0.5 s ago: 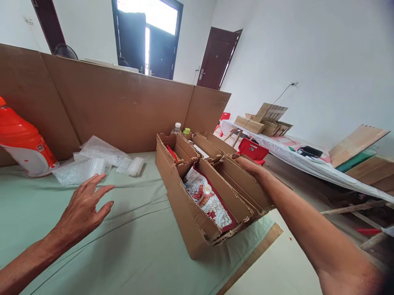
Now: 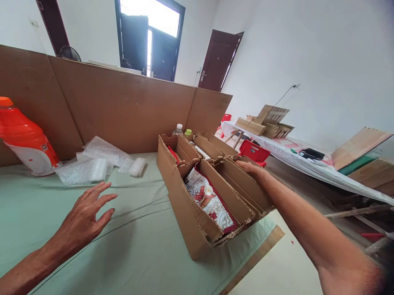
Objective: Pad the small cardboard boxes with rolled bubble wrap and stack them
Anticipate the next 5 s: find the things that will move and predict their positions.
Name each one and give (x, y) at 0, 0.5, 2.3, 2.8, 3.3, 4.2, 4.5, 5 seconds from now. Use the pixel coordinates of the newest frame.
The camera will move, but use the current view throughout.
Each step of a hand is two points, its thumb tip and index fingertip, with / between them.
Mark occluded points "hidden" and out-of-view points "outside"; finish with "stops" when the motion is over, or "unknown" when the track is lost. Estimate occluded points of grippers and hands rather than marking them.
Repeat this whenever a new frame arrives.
loosely rolled bubble wrap strip: (136, 167) (136, 167) (136, 167) (136, 167) (136, 167) (134, 162) (132, 149) (58, 126)
small bubble wrap piece: hidden (238, 132) (62, 164) (53, 163) (51, 165) (47, 168) (47, 166) (37, 166)
curled bubble wrap sheet: hidden hidden hidden (109, 115) (65, 153) (64, 150) (64, 150) hidden
left hand: (111, 206)/(117, 196) (131, 205)/(129, 176) (73, 171)/(68, 169) (71, 168)/(66, 166) (58, 178)/(51, 162) (71, 178)/(71, 167) stops

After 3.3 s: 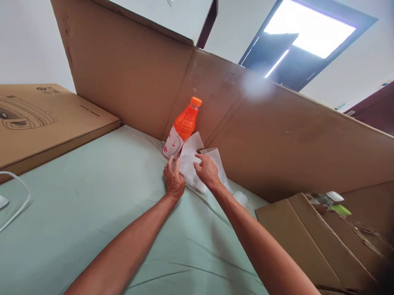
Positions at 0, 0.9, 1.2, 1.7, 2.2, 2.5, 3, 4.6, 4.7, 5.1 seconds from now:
loosely rolled bubble wrap strip: (240, 199) (237, 202) (252, 192) (217, 140) (191, 152) stops
small bubble wrap piece: (191, 169) (188, 171) (189, 169) (182, 164) (181, 164) (180, 163) (186, 170) (190, 183) stops
left hand: (176, 173)/(179, 158) (183, 179)/(185, 168) (183, 178)/(186, 169) (183, 178)/(185, 167) (183, 177)/(186, 168) (183, 177)/(186, 168) (183, 177)/(186, 168) outside outside outside/(138, 279)
right hand: (193, 163)/(191, 155) (232, 196)/(240, 191) (249, 193)/(253, 187) (216, 146)/(221, 137) (191, 164)/(188, 155) (187, 164)/(182, 156) (199, 171)/(195, 166) outside outside unknown

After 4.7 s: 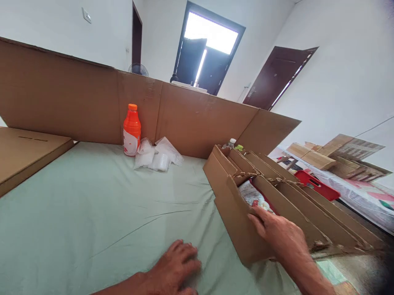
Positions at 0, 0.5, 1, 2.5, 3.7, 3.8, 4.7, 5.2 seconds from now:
small cardboard box with white and blue snack bags: (247, 220) (179, 224) (173, 212) hidden (128, 173) stops
rolled bubble wrap strip: (160, 162) (160, 162) (160, 162) (185, 180) (166, 235) (167, 236) (169, 232) (168, 236)
left hand: (194, 291)/(200, 265) (122, 255)/(123, 220) (139, 236)/(140, 215) unknown
right hand: (254, 212)/(252, 215) (236, 247)/(229, 236) (195, 245)/(192, 236) (190, 186)/(186, 188) (181, 239)/(174, 232) (181, 239)/(173, 233) (172, 290)/(165, 276) (183, 272)/(177, 260)

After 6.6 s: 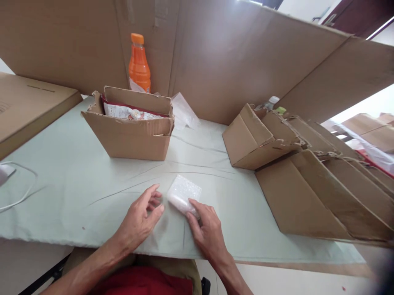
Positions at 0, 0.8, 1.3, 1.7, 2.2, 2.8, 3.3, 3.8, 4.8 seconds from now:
small cardboard box with white and blue snack bags: (132, 127) (132, 127) (132, 127) (134, 122) (137, 123) (168, 149) (127, 142) (90, 115) (34, 74)
rolled bubble wrap strip: (183, 195) (169, 214) (177, 154) (137, 117) (129, 114) (129, 114) (129, 114) (129, 114) hidden
left hand: (162, 204)/(161, 187) (162, 218)/(163, 187) (101, 127)/(89, 94) (104, 141)/(92, 118) (105, 134)/(81, 116) (141, 189)/(114, 157) (122, 172)/(75, 149) unknown
right hand: (189, 214)/(186, 204) (178, 218)/(178, 210) (191, 162)/(193, 159) (150, 116)/(150, 118) (185, 107)/(185, 108) (186, 148)/(188, 141) (149, 142)/(156, 132) (120, 144)/(121, 135) (122, 150)/(116, 146)

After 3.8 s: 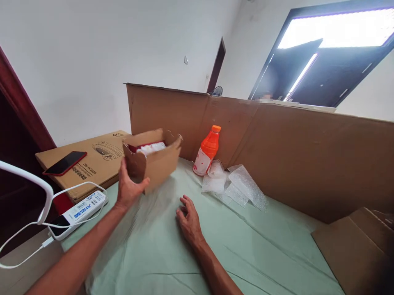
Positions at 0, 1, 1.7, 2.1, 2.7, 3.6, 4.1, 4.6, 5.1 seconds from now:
small cardboard box with white and blue snack bags: (163, 175) (139, 138) stops
small cardboard box with red snack packets: (357, 250) (357, 250) (357, 250) outside (237, 268) (224, 239) (230, 247) (218, 229) (221, 236)
flat bubble wrap sheet: (248, 186) (248, 186) (248, 186) (248, 186) (248, 186) (248, 186) (261, 186) (300, 290) outside
right hand: (177, 208)/(178, 197) (176, 214)/(172, 208) (298, 259)/(291, 241) outside outside (274, 213)/(265, 206) (271, 192)/(268, 190) outside outside

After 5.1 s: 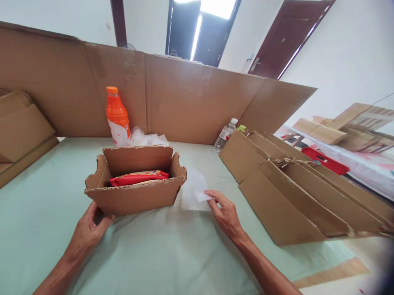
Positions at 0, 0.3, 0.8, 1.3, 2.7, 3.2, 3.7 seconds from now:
flat bubble wrap sheet: (196, 190) (199, 205) (198, 202) (199, 216) (192, 237) (190, 204) (188, 162)
left hand: (114, 211)/(110, 203) (117, 259)/(119, 240) (182, 247)/(200, 222) (187, 240)/(197, 229) (176, 255)/(165, 222) unknown
right hand: (210, 197)/(203, 193) (211, 226)/(204, 216) (200, 238)/(198, 217) (214, 234)/(205, 230) (200, 251)/(195, 241) unknown

